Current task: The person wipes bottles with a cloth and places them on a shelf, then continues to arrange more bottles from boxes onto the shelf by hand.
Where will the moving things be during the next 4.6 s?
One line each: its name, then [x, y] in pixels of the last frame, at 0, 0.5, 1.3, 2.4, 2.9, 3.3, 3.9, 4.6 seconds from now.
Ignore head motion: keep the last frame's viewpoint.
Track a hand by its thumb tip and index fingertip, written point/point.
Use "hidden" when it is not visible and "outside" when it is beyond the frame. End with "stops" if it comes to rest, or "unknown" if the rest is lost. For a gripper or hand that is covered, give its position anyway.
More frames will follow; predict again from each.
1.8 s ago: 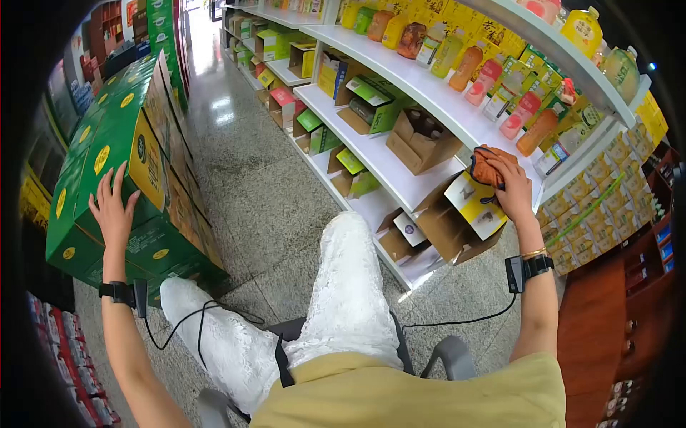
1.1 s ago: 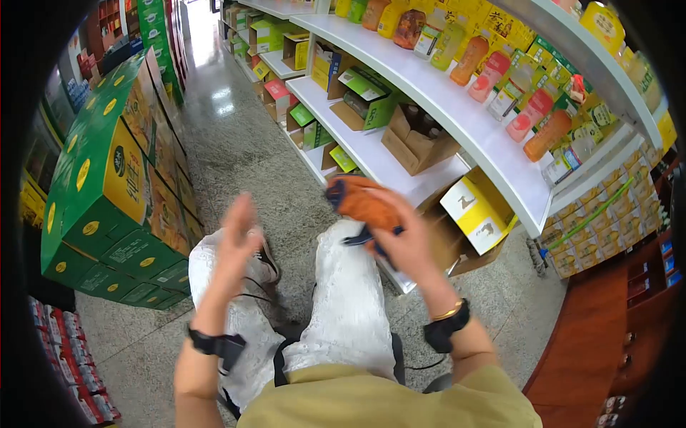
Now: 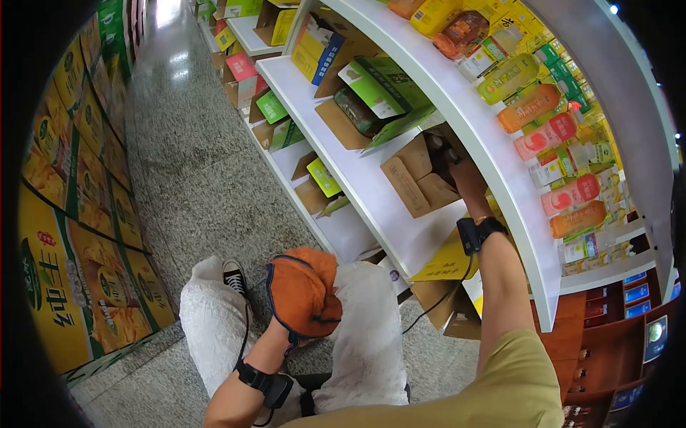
orange cloth with dark trim: [303, 291] [323, 259] [328, 277] [315, 259] [312, 264] [316, 264] [314, 268] [321, 272]
peach-colored C100 drink bottle: hidden [456, 175] [376, 278] [583, 242] [581, 237] [586, 240] [585, 242] [583, 252]
left hand: [313, 289]/[321, 281] [327, 250]/[334, 236] [324, 236]/[351, 238] [292, 258]/[312, 261] [302, 247]/[321, 250] [310, 244]/[327, 248] [312, 248]/[324, 251] [325, 255]/[332, 260]
right hand: [454, 164]/[462, 159] [490, 186]/[486, 190] [387, 292]/[410, 262] [604, 229]/[592, 219] [596, 221]/[589, 219] [575, 250]/[575, 231] [557, 256]/[566, 240] [559, 261]/[566, 247]

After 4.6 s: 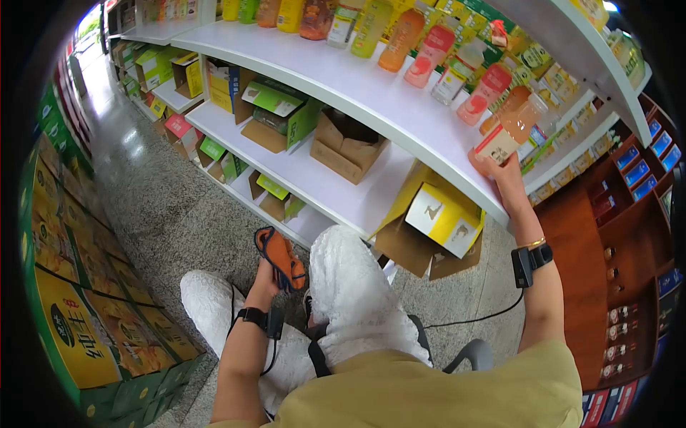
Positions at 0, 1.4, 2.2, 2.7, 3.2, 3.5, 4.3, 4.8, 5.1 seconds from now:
orange cloth with dark trim: [281, 258] [275, 245] [286, 256] [279, 243] [270, 235] [260, 225] [272, 203] [287, 159] [316, 166]
peach-colored C100 drink bottle: [506, 136] [519, 145] stops
peach-colored C100 drink bottle: hidden hidden hidden hidden hidden hidden hidden [351, 130] [360, 173]
peach-colored C100 drink bottle: hidden hidden hidden hidden hidden hidden [342, 120] [340, 151] [341, 202]
left hand: [278, 243]/[286, 245] [263, 251]/[263, 242] [275, 248]/[276, 244] [261, 235]/[260, 232] [249, 227]/[247, 223] [241, 216]/[240, 213] [262, 190]/[264, 189] [322, 169]/[311, 134] [325, 221]/[328, 180]
right hand: [482, 156]/[491, 142] [461, 219]/[473, 196] [354, 221]/[349, 205] [348, 118]/[353, 105] [347, 119]/[354, 116] [337, 114]/[354, 114] [353, 111]/[369, 104] [346, 146]/[366, 132] [331, 195]/[342, 173]

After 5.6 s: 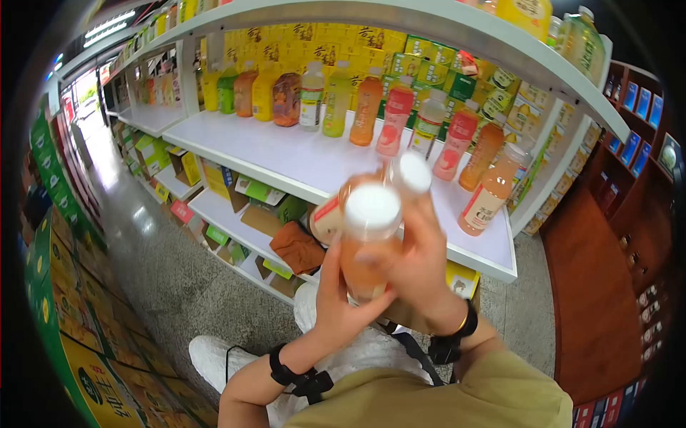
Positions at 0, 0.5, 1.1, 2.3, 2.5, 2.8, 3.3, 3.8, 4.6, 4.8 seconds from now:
peach-colored C100 drink bottle: [492, 192] [492, 192] [492, 192] [492, 192] [492, 192] [492, 192] [491, 190] [516, 200] stops
peach-colored C100 drink bottle: [348, 203] [425, 168] [424, 163] [435, 166] [433, 165] [434, 165] [433, 163] [474, 179] [486, 176] [488, 176]
peach-colored C100 drink bottle: [368, 244] [361, 127] [375, 145] [389, 149] stops
left hand: [394, 293]/[335, 226] [386, 165]/[340, 98] [382, 177]/[362, 128] [389, 186]/[374, 133] [384, 188]/[378, 136] [395, 188]/[380, 137] [438, 200]/[423, 146] [487, 214]/[469, 160] [491, 212]/[485, 170] [495, 210]/[487, 175]
right hand: [344, 259]/[363, 182] [431, 142]/[438, 106] [414, 189]/[443, 156] [418, 193]/[441, 163] [416, 192]/[443, 163] [474, 208]/[511, 180] [479, 218]/[485, 193] [500, 223]/[513, 212] [499, 217]/[513, 208] [498, 218]/[513, 209]

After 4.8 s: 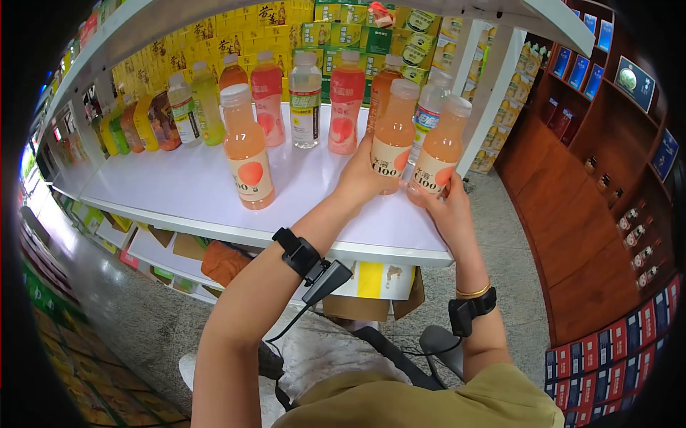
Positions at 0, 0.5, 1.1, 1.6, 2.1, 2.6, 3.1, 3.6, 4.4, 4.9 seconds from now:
peach-colored C100 drink bottle: [247, 149] [247, 149] [247, 149] [247, 149] [291, 137] [338, 136] [341, 135] [337, 144] stops
left hand: [407, 182]/[390, 139] [405, 186]/[387, 142] [404, 188]/[386, 145] [315, 180]/[244, 117] [310, 182]/[281, 130] [349, 183]/[337, 133] [351, 184]/[337, 132] [306, 209]/[285, 171] unknown
right hand: [415, 190]/[437, 172] [414, 193]/[435, 173] [415, 192]/[433, 172] [415, 191]/[432, 170] [411, 195]/[428, 170] [411, 196]/[427, 173] [412, 195]/[428, 171] [415, 194]/[427, 171] [233, 326]/[225, 309] [238, 219]/[250, 201]

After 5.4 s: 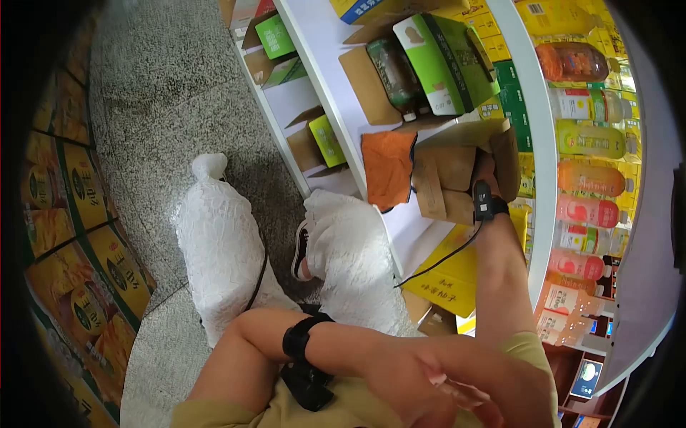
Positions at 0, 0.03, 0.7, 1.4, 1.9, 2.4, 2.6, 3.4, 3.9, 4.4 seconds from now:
cloudy white C100 drink bottle: hidden hidden hidden [499, 214] [438, 319] [612, 345] [617, 274] [603, 258] [600, 248] [593, 240]
cloudy white C100 drink bottle: hidden hidden hidden hidden [473, 325] [569, 364] [593, 321] [576, 266] [579, 262] [581, 268]
left hand: [370, 369]/outside [385, 366]/outside [525, 280]/[529, 320] [467, 234]/[502, 209] [414, 316]/[459, 302] [587, 369]/[640, 302] [605, 299]/[643, 248] [581, 285]/[616, 231] [571, 275]/[595, 238] [561, 259]/[591, 228]
right hand: [477, 153]/[484, 146] [477, 153]/[484, 146] [470, 173]/[482, 167] [482, 229]/[516, 233] [414, 323]/[454, 310] [598, 377]/[618, 360] [620, 326]/[641, 319] [556, 269]/[574, 276] [554, 257]/[574, 265] [557, 262]/[573, 264]

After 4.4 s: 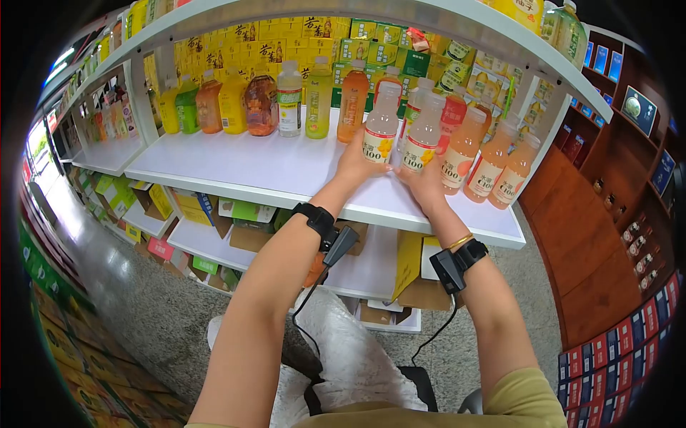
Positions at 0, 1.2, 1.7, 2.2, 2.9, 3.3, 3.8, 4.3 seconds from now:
orange cloth with dark trim: [315, 271] [315, 271] [315, 271] [315, 271] [290, 257] [275, 268] [233, 260] [239, 258]
open brown cardboard box: [354, 235] [354, 235] [354, 235] [354, 235] [340, 223] [330, 239] stops
left hand: [388, 169]/[373, 128] [387, 176]/[372, 126] [391, 174]/[373, 119] [279, 248]/[279, 237] [294, 269]/[291, 256] [274, 274]/[271, 265] [225, 266]/[231, 256] [229, 265]/[236, 253]
right hand: [397, 170]/[415, 147] [400, 171]/[421, 148] [403, 169]/[417, 148] [358, 268]/[354, 250] [347, 234]/[346, 233] [340, 258]/[345, 255] [350, 222]/[359, 219] [339, 222]/[346, 209]

